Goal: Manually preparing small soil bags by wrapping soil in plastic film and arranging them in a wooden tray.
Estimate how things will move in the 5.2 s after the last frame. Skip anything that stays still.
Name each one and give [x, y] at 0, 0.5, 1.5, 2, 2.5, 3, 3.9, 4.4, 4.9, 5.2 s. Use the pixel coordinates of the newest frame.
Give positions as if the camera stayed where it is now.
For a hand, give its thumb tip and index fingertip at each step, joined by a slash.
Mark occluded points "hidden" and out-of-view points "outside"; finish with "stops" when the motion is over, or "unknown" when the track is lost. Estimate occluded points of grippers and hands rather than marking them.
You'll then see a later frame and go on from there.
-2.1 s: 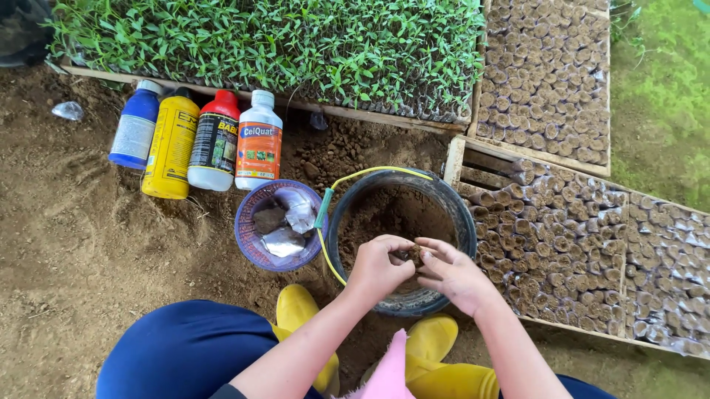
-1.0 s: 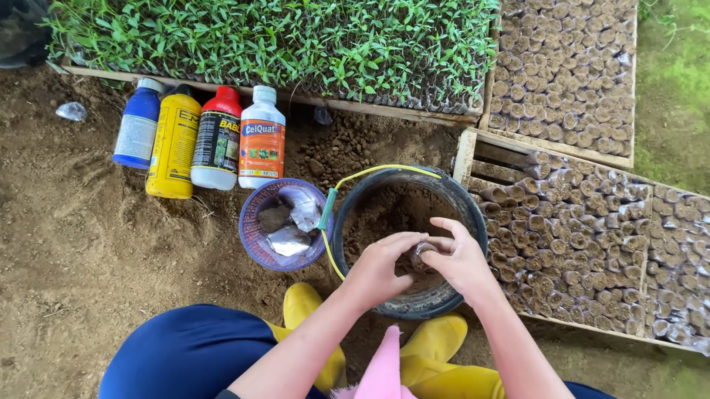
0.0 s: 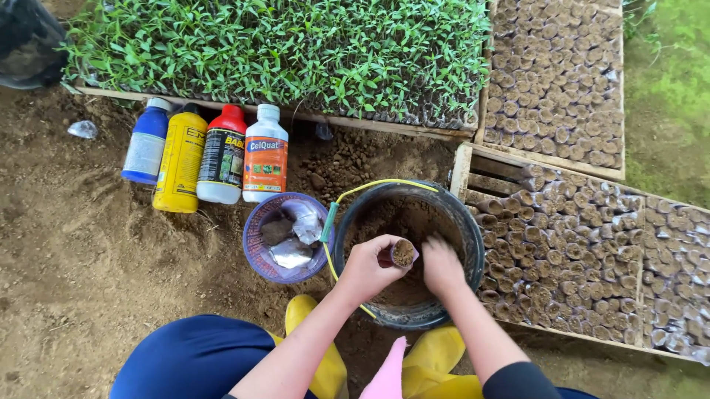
small soil-filled plastic bag: [403, 254] [409, 255] [407, 249] [404, 251] [408, 261] [410, 261] stops
right hand: [431, 259]/[424, 245] [411, 285]/[413, 277] [417, 285]/[425, 276] [408, 280]/[410, 272] [427, 265]/[420, 253] [424, 261]/[421, 251] [417, 252]/[422, 241] [406, 262]/[422, 236] [408, 264]/[421, 238] [410, 255]/[417, 238]

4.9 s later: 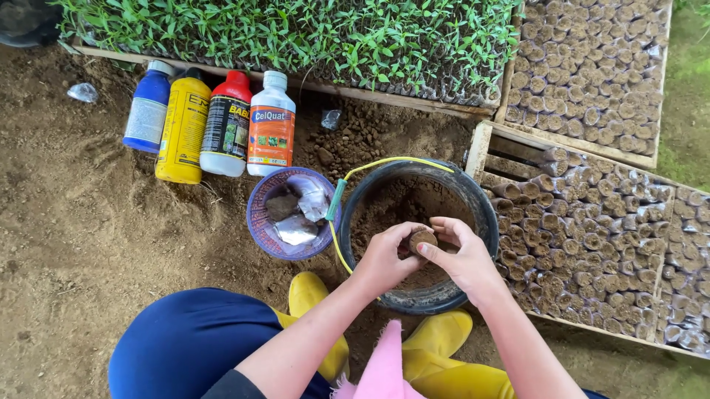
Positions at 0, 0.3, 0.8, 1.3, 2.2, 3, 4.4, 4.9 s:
right hand: [419, 246]/[433, 219] [421, 237]/[428, 219] [424, 238]/[429, 223] [418, 242]/[423, 225] [428, 230]/[422, 223] [429, 230]/[421, 222] [432, 228]/[421, 224] [427, 232]/[423, 227]

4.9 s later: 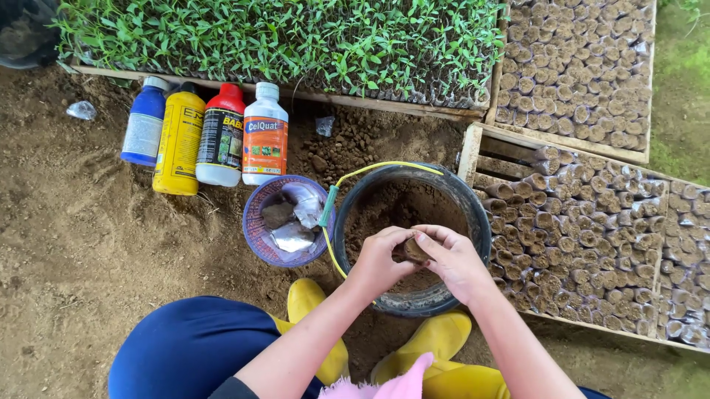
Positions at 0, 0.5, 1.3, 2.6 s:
small soil-filled plastic bag: [416, 249] [414, 246] [414, 254] [463, 233]
left hand: [420, 262]/[420, 234] [422, 252]/[421, 232] [418, 258]/[423, 240] [427, 263]/[432, 244]
right hand: [419, 233]/[415, 229] [416, 245]/[417, 230] [406, 248]/[412, 232] [468, 228]/[465, 219]

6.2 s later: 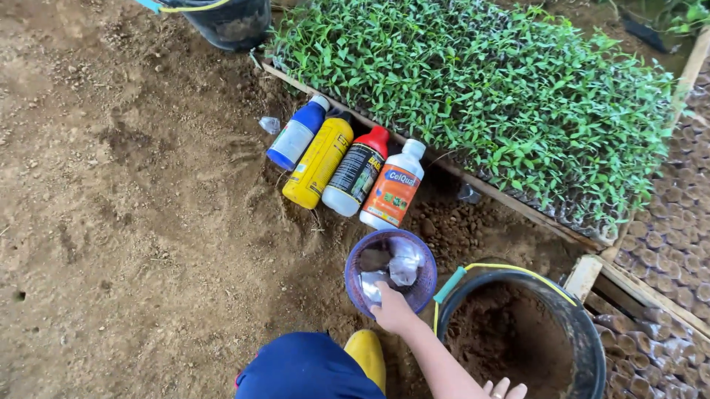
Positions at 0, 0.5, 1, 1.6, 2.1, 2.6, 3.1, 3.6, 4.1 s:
small clear plastic bag: hidden hidden [457, 309] outside [550, 375] [551, 363] [548, 352] [528, 342] [507, 347]
right hand: [373, 306]/[377, 284] [378, 302]/[370, 294] [468, 318]/[463, 317] [561, 396]/[555, 394] [521, 380]/[536, 388] [548, 366]/[547, 371] [547, 365]/[546, 369] [528, 346]/[519, 345] [468, 372]/[466, 363]

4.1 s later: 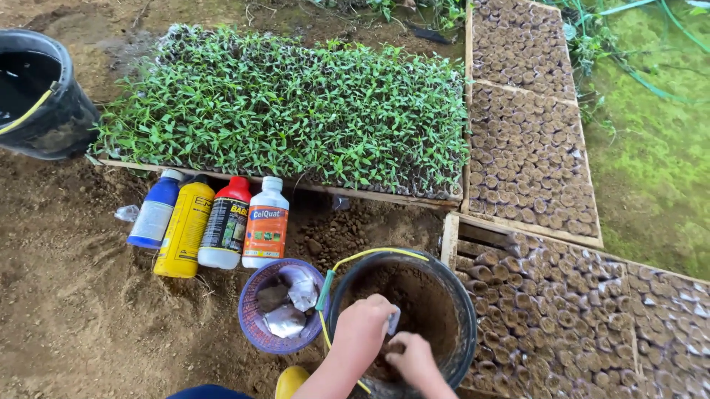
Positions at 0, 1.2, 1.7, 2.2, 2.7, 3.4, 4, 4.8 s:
small clear plastic bag: [393, 319] [406, 329] [399, 318] [398, 320] [406, 331] [399, 330] stops
left hand: [382, 321]/[389, 322] [397, 337]/[401, 331] [390, 321]/[395, 325] [387, 327]/[392, 332] [392, 339]/[399, 339] [393, 340]/[400, 329] [390, 339]/[401, 333] [386, 335]/[399, 324]
right hand: [391, 357]/[387, 351] [418, 341]/[407, 321] [407, 353]/[407, 337] [399, 354]/[394, 346] [418, 343]/[413, 328] [417, 335]/[415, 309] [388, 386]/[377, 365] [406, 337]/[398, 319]

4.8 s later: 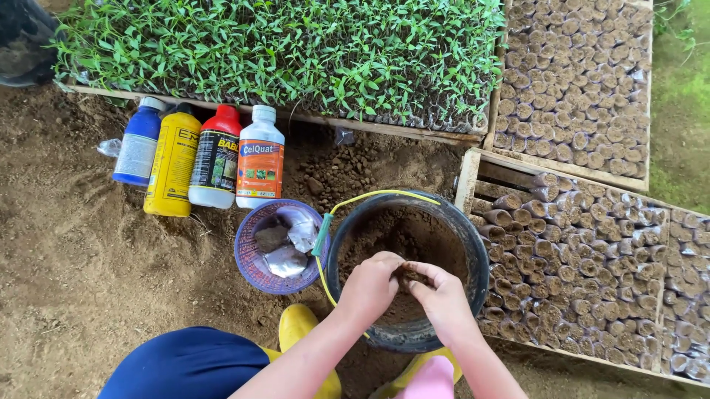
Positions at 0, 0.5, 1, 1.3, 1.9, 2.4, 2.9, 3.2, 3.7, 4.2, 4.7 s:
left hand: [388, 281]/[403, 270] [393, 280]/[407, 262] [392, 280]/[408, 259] [392, 277]/[407, 264] [392, 277]/[407, 262] [406, 286]/[420, 272] [399, 279]/[415, 262] [403, 277]/[414, 261] [401, 279]/[412, 262] [407, 280]/[415, 267] [410, 282]/[418, 267]
right hand: [409, 284]/[402, 264] [417, 282]/[409, 255] [422, 288]/[409, 275] [418, 288]/[408, 283] [383, 307]/[378, 297] [429, 287]/[428, 270] [436, 284]/[433, 255] [434, 297]/[430, 274] [411, 301]/[403, 295] [422, 278]/[410, 258] [418, 270]/[416, 262]

